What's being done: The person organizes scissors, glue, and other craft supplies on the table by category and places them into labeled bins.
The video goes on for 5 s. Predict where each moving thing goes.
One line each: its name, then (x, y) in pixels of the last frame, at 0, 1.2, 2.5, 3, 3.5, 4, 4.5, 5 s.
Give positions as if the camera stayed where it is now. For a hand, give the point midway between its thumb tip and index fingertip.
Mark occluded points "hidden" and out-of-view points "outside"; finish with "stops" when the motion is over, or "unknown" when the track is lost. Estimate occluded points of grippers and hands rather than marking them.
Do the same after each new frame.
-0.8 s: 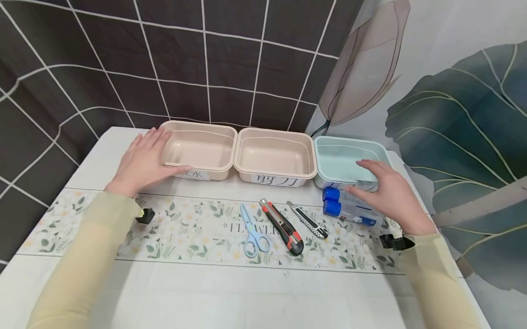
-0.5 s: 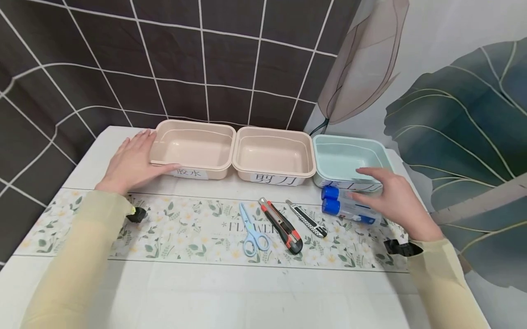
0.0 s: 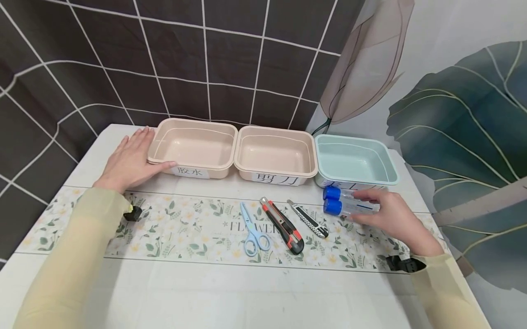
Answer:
clear glue bottle with blue cap: (349, 212) (349, 214) (348, 213) (347, 206) (331, 192) (301, 181) (268, 159) (231, 139)
right hand: (356, 206) (356, 215) (355, 215) (354, 209) (337, 195) (305, 182) (274, 160) (236, 140)

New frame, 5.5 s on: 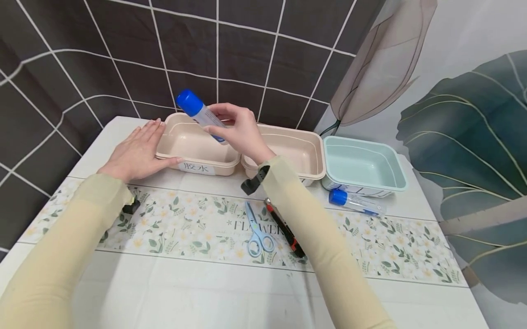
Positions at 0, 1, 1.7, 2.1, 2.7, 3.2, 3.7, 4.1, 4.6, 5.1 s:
clear glue bottle with blue cap: (203, 116) (203, 143) (213, 140) stops
right hand: (209, 118) (209, 139) (212, 123) (219, 119) (239, 130) (256, 150) (277, 166) (299, 174) (330, 180) (359, 184)

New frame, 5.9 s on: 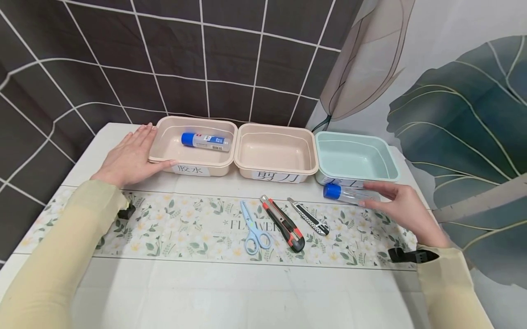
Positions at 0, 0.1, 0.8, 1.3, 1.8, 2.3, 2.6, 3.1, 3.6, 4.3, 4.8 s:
clear glue bottle with blue cap: (351, 196) (351, 196) (351, 197) (349, 202) (347, 204) (348, 200) (346, 198) (340, 195) (326, 198) (294, 191) (268, 191)
right hand: (368, 195) (368, 196) (363, 198) (357, 204) (355, 207) (355, 204) (354, 201) (346, 199) (332, 200) (299, 194) (273, 195)

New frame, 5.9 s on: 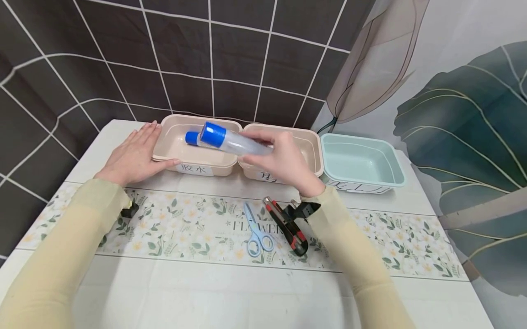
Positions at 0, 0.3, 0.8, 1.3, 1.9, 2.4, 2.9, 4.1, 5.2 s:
clear glue bottle with blue cap: (236, 143) (218, 120) (200, 109) (202, 147) (201, 154) stops
right hand: (242, 146) (227, 124) (207, 113) (205, 142) (207, 145) (206, 122) (219, 116) (273, 159) (259, 236)

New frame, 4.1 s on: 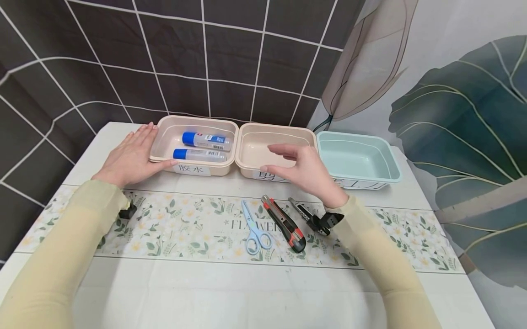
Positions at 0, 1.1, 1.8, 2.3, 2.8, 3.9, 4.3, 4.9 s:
light blue scissors: (254, 230) (254, 230) (252, 227) (251, 230) (251, 230) (250, 227) (258, 204) (281, 166)
right hand: (268, 158) (257, 234) (250, 237) (255, 239) (261, 242) (261, 237) (270, 216) (293, 178)

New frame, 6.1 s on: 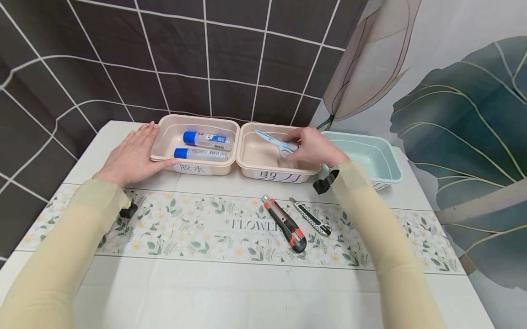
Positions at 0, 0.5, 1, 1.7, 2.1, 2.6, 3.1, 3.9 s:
light blue scissors: (278, 144) (281, 161) stops
right hand: (287, 150) (285, 145) (292, 136) (306, 151) (313, 163) (317, 181) (316, 197) (310, 216)

